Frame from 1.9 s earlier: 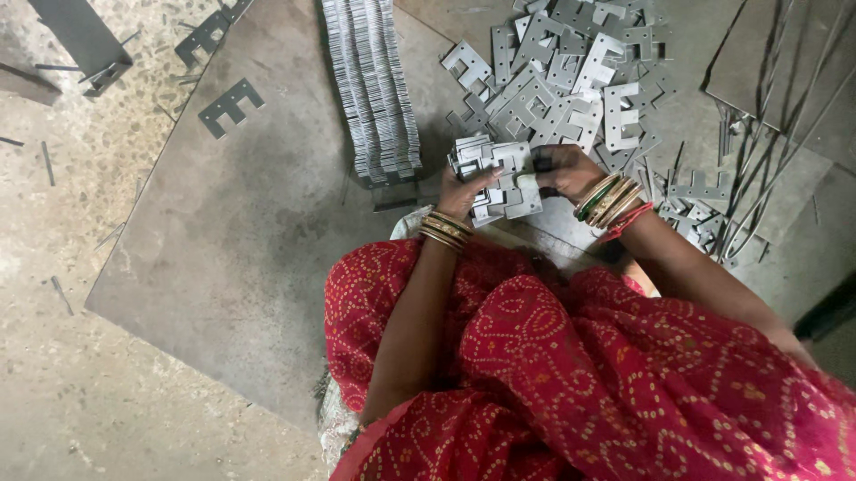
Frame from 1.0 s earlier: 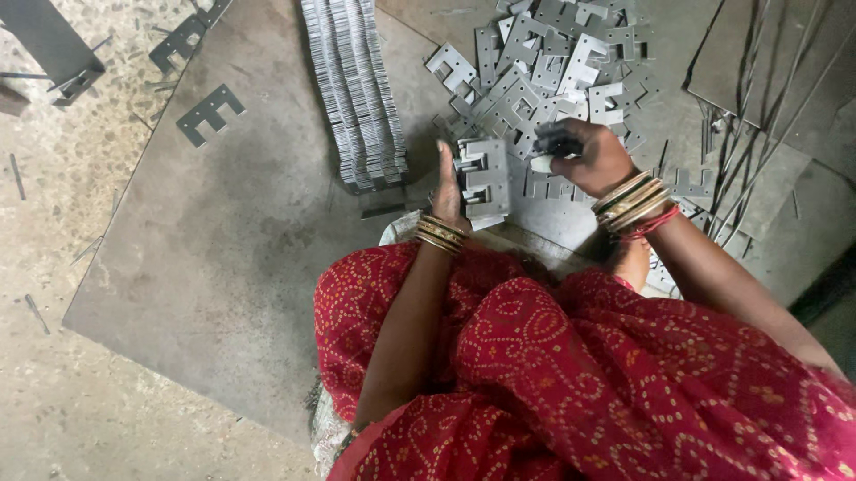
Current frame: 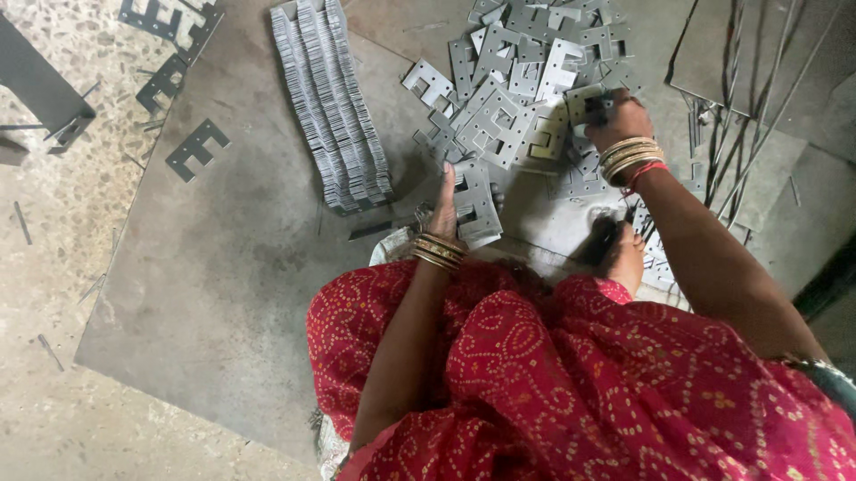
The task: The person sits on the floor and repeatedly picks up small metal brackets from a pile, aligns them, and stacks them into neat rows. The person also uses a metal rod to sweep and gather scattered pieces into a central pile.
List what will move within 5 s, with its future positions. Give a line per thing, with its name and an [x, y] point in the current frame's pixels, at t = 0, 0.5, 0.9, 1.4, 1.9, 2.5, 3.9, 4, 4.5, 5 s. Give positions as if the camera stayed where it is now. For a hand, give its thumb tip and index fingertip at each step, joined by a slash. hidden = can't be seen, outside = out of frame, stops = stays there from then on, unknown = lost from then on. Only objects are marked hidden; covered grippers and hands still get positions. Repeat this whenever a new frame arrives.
stack of E-shaped metal plates: [475, 203] [490, 201] [488, 204] [488, 203] [504, 203] [487, 222] [476, 207] [480, 203] [485, 205] [488, 207]
left hand: [444, 167]/[483, 174] [462, 160]/[505, 172] [465, 164]/[499, 170] [468, 165]/[496, 169] [493, 189]/[504, 185] [467, 173]/[492, 175] [459, 178]/[480, 183] [463, 179]/[482, 183] [480, 184]/[492, 184] [473, 184]/[489, 183]
right hand: [591, 130]/[609, 104] [602, 131]/[588, 111] [620, 167]/[610, 129] [632, 164]/[632, 152] [577, 211]/[577, 170] [575, 198]/[566, 171] [638, 130]/[640, 109] [640, 138]/[646, 119] [639, 128]/[647, 115] [609, 121]/[626, 99]

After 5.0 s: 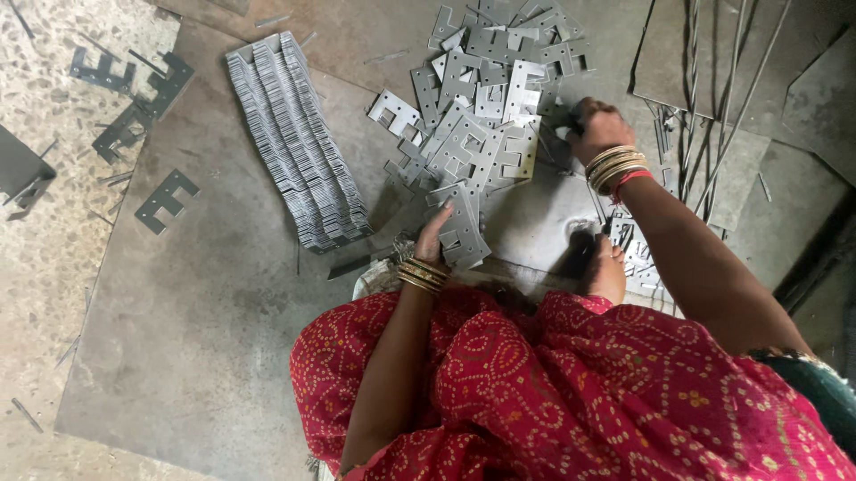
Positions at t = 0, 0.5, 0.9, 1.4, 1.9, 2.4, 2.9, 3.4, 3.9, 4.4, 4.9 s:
stack of E-shaped metal plates: [463, 227] [458, 227] [460, 225] [460, 224] [463, 220] [458, 223] [457, 223] [447, 221] [441, 221] [484, 205] [488, 231]
left hand: [445, 206]/[462, 203] [442, 201]/[457, 197] [443, 204]/[458, 197] [450, 206]/[462, 201] [455, 207]/[459, 197] [448, 210]/[459, 204] [449, 210]/[458, 203] [436, 202]/[449, 195] [421, 198]/[444, 197] [491, 234]/[488, 194] [488, 218]/[467, 209]
right hand: [569, 135]/[582, 113] [608, 148]/[603, 129] [573, 156]/[574, 111] [586, 179]/[581, 160] [578, 180]/[563, 160] [556, 175]/[550, 158] [535, 202]/[518, 189] [487, 270]/[475, 256] [500, 235]/[495, 223] [540, 230]/[556, 186] [513, 247]/[515, 201]

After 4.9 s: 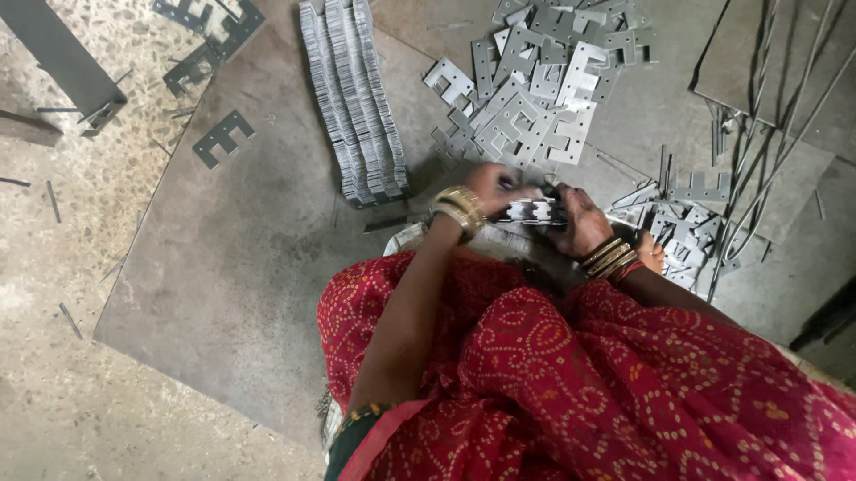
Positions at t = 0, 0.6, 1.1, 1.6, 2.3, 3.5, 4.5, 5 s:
stack of E-shaped metal plates: [526, 211] [526, 205] [527, 210] [519, 219] [385, 222] [380, 210] [394, 208] hidden
E-shaped metal plate: hidden hidden hidden hidden hidden [353, 166] [429, 190] [401, 199]
left hand: [528, 197]/[507, 187] [477, 164]/[505, 148] [469, 185]/[436, 144] [384, 209]/[346, 151] [337, 198]/[326, 182] [328, 192]/[350, 184] [346, 190]/[338, 175] [351, 188]/[337, 173]
right hand: [548, 231]/[559, 184] [532, 232]/[560, 179] [543, 233]/[543, 190] [526, 245]/[539, 193] [395, 233]/[397, 194] [387, 174]/[382, 166] [442, 202]/[434, 187] [416, 218]/[409, 199]

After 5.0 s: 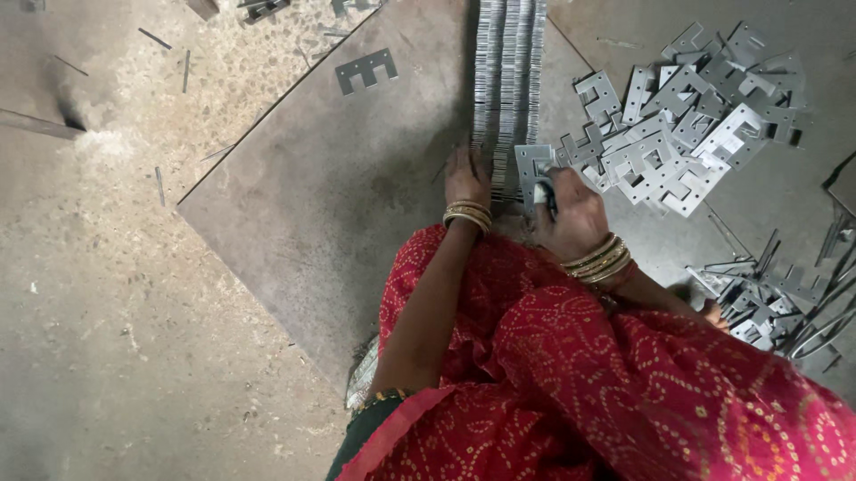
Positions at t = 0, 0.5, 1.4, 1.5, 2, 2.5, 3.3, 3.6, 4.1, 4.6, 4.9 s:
stack of E-shaped metal plates: hidden hidden hidden hidden hidden [556, 148] [562, 189] [569, 182] [556, 187] stops
left hand: [477, 151]/[466, 133] [480, 149]/[465, 131] [534, 153]/[524, 141] [565, 159]/[555, 146] [594, 149]/[593, 101] [565, 143]/[556, 134] [554, 149]/[562, 154] [566, 169]/[562, 157] [553, 160]/[559, 161] stops
right hand: [542, 196]/[543, 176] [544, 186]/[546, 178] [709, 222]/[697, 211] [701, 194]/[681, 171] [654, 162]/[634, 126] [675, 152]/[670, 130] [617, 176]/[623, 139] [650, 150]/[642, 119] [653, 146]/[638, 127] [658, 146]/[642, 115] [651, 151]/[641, 121]

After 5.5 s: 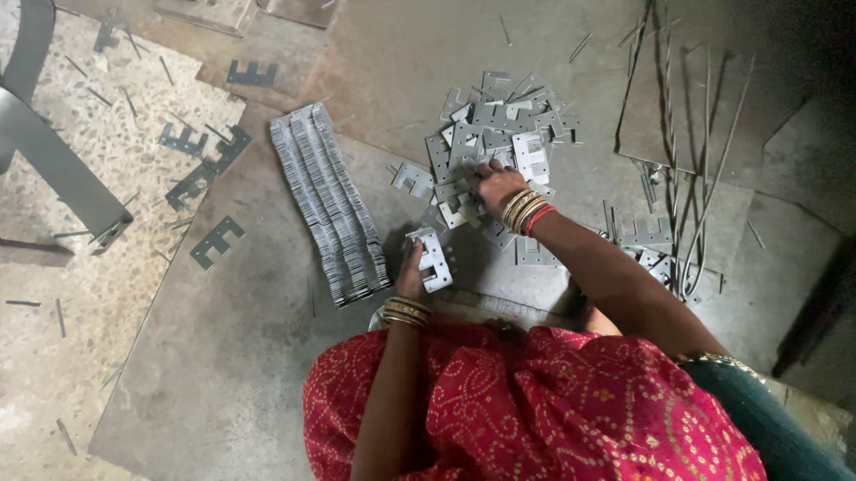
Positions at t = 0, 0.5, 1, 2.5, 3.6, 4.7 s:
stack of E-shaped metal plates: [431, 259] [429, 250] [438, 252] [454, 256] [458, 251] [450, 259]
left hand: [415, 243]/[426, 238] [414, 233]/[427, 230] [414, 234]/[435, 229] [423, 237]/[456, 232] stops
right hand: [489, 199]/[464, 170] [494, 192]/[486, 178] [479, 218]/[465, 199] [516, 219]/[517, 203] [530, 211]/[518, 199] [514, 210]/[520, 195]

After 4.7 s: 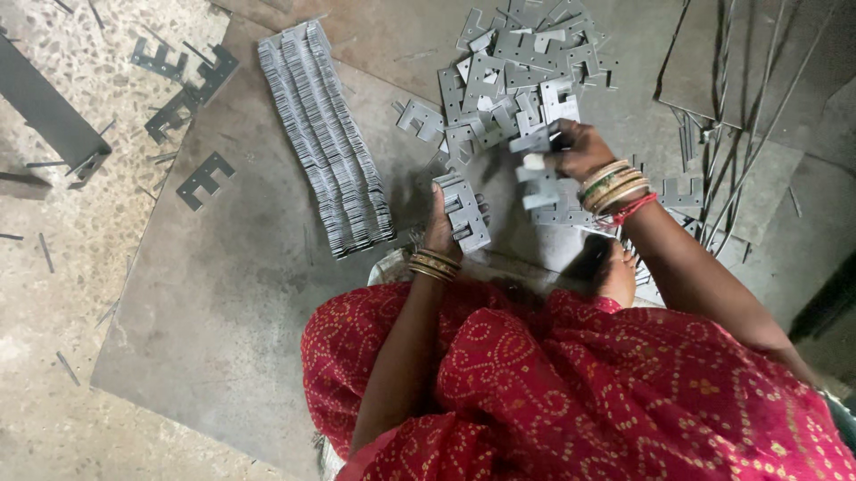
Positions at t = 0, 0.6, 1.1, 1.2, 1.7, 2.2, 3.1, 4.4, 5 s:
left hand: [428, 185]/[469, 184] [450, 191]/[467, 192] [436, 186]/[468, 189] [437, 187]/[470, 194] [436, 191]/[465, 196] [443, 202]/[461, 205] [417, 195]/[455, 191] [443, 204]/[457, 203] [428, 201]/[455, 203]
right hand: [537, 163]/[543, 146] [561, 137]/[582, 108] [537, 173]/[538, 143] [538, 170]/[537, 116] [530, 158]/[517, 126] [544, 124]/[545, 91] [574, 150]/[554, 120] [532, 111]/[541, 68] [487, 158]/[477, 135]

